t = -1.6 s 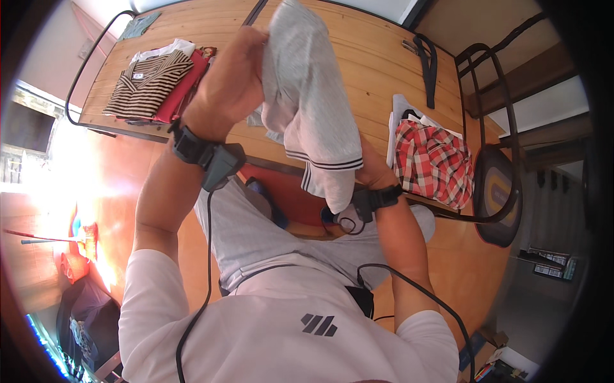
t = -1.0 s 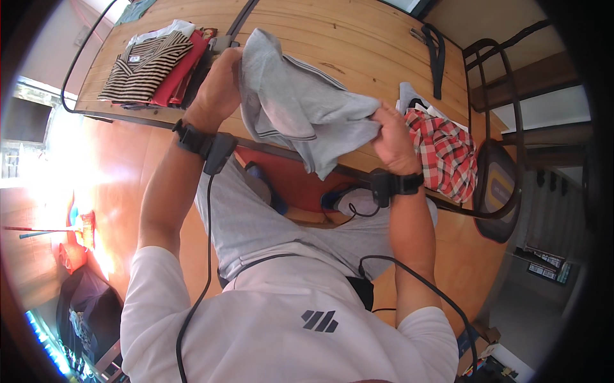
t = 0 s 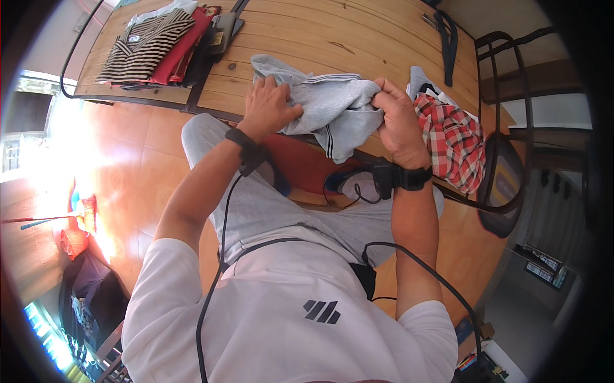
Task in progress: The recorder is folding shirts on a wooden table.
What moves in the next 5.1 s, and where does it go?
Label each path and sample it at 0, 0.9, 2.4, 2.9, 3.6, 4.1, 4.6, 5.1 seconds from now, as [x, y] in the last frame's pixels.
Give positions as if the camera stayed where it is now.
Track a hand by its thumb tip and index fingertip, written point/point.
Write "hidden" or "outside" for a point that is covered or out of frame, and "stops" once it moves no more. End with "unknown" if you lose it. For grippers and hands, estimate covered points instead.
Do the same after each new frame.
gray polo shirt with striped trim: [326, 105] [298, 81] [320, 53] [340, 56] [330, 49] [320, 75] stops
left hand: [296, 108]/[285, 98] [201, 33]/[212, 32] [98, 1]/outside unknown
right hand: [372, 96]/[365, 91] [412, 106]/[412, 99] [483, 151]/[484, 124] [572, 181]/[569, 168] [493, 24]/[492, 21] [391, 35]/[398, 38] [387, 64]/[390, 58] [417, 62]/[421, 63]

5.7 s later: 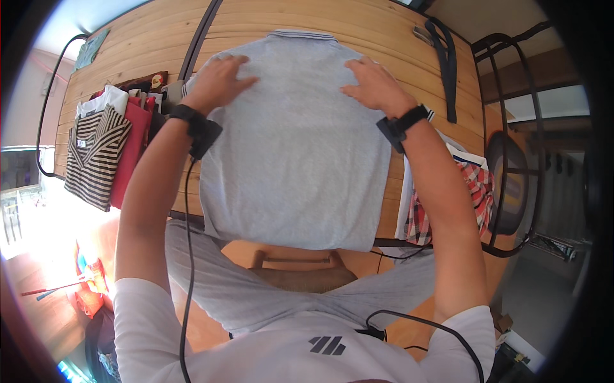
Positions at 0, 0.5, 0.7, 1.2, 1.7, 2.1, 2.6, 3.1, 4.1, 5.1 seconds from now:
gray polo shirt with striped trim: [296, 139] [298, 133] [297, 127] [303, 116] [297, 116] [293, 116] [303, 111] [301, 112] [304, 119] [310, 115]
left hand: [249, 76]/[242, 58] [282, 77]/[271, 46] [284, 60]/[274, 31] [282, 43]/[274, 17] [225, 68]/[217, 46] [200, 75]/[192, 72] [203, 76]/[193, 59] [201, 76]/[193, 60] [370, 236]/[380, 205] [376, 218]/[380, 208]
right hand: [344, 87]/[351, 65] [316, 66]/[331, 42] [320, 54]/[336, 32] [333, 37]/[344, 17] [397, 82]/[398, 61] [396, 104]/[399, 82] [410, 86]/[421, 81] [427, 56]/[426, 58] [413, 86]/[420, 86] [422, 79]/[422, 79]

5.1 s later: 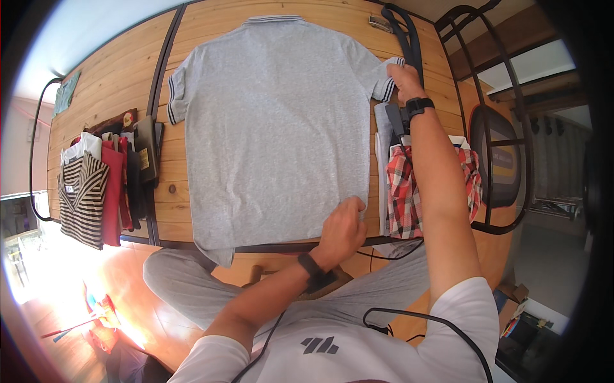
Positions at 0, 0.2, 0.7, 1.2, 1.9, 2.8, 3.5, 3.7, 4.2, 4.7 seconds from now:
gray polo shirt with striped trim: [278, 126] [279, 126] [258, 130] [253, 143] [254, 149] [252, 161] [253, 172] [255, 164] [256, 170] [253, 156]
left hand: [359, 219]/[361, 208] [359, 214]/[358, 206] [332, 230]/[336, 218] [315, 223]/[318, 216] [309, 200]/[310, 202] [299, 218]/[298, 214] [224, 233]/[203, 230] [223, 238]/[212, 230] [170, 242]/[162, 229] [281, 232]/[269, 218]
right hand: [388, 69]/[388, 69] [389, 53]/[387, 52] [309, 22]/[312, 21] [312, 67]/[313, 69] [334, 215]/[334, 196] [348, 210]/[358, 220] [362, 208]/[373, 217] [364, 207]/[369, 210] [367, 225]/[363, 216] [300, 259]/[300, 242]

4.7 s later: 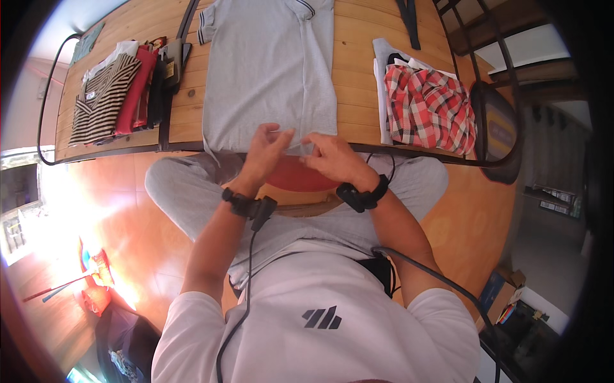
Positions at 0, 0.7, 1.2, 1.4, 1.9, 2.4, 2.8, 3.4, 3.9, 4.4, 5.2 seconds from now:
left hand: [289, 133]/[278, 127] [303, 142]/[295, 130] [310, 137]/[298, 125] [315, 147]/[304, 130] [313, 159]/[314, 149] [309, 158]/[313, 158] [308, 156]/[308, 156] [296, 146]/[299, 143] [289, 142]/[298, 136] [287, 142]/[287, 129] [285, 146]/[280, 136]
right hand: [307, 157]/[307, 144] [329, 135]/[336, 132] [353, 29]/[364, 33] [350, 17]/[358, 19] outside outside outside [343, 26]/[346, 25] [328, 52]/[338, 50] [316, 105]/[324, 102] [321, 160]/[333, 159]

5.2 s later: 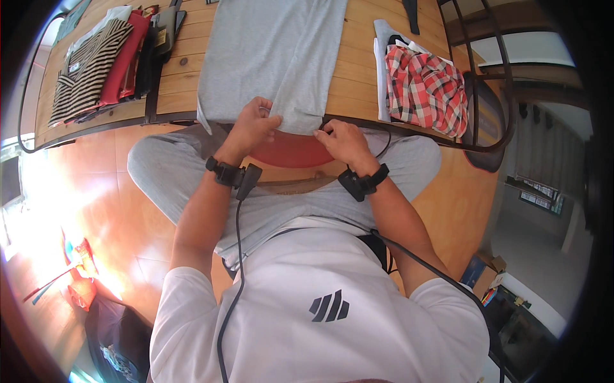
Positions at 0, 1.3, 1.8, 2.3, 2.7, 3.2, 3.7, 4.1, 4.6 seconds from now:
gray polo shirt with striped trim: [273, 43] [275, 31] [275, 27] [273, 35] [272, 27] [279, 27] [276, 21] [277, 30] [278, 29]
left hand: [282, 118]/[275, 109] [276, 122]/[264, 112] [315, 132]/[326, 105] [312, 138]/[325, 110] [310, 138]/[325, 109] [321, 140]/[330, 119] [321, 137]/[331, 118] [320, 137]/[331, 119] [320, 142]/[328, 132]
right hand: [317, 134]/[328, 133] [309, 152]/[312, 158] [333, 27]/[339, 30] outside outside outside outside outside outside

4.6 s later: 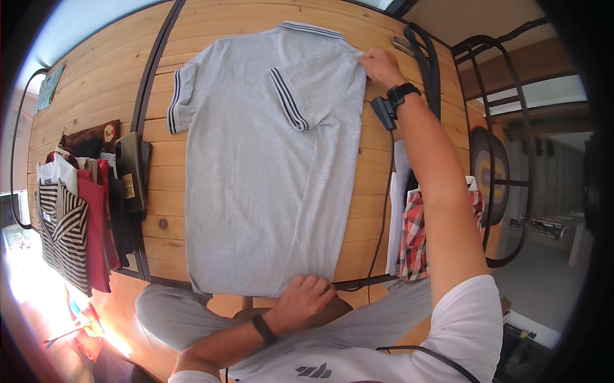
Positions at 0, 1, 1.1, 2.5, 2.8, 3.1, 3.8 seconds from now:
gray polo shirt with striped trim: [271, 153] [288, 145] [283, 138] [285, 170] [282, 170] [283, 170] [272, 168]
left hand: [322, 300]/[330, 289] [334, 296]/[339, 287] [337, 289]/[346, 273] [221, 230]/[207, 228] [222, 231]/[212, 220] [233, 239]/[225, 223] [249, 259]/[241, 253]
right hand: [358, 56]/[362, 64] [364, 46]/[375, 43] [376, 36]/[381, 30] [376, 62]/[394, 49] [309, 251]/[324, 230] [285, 264]/[297, 238] [204, 76]/[223, 60]

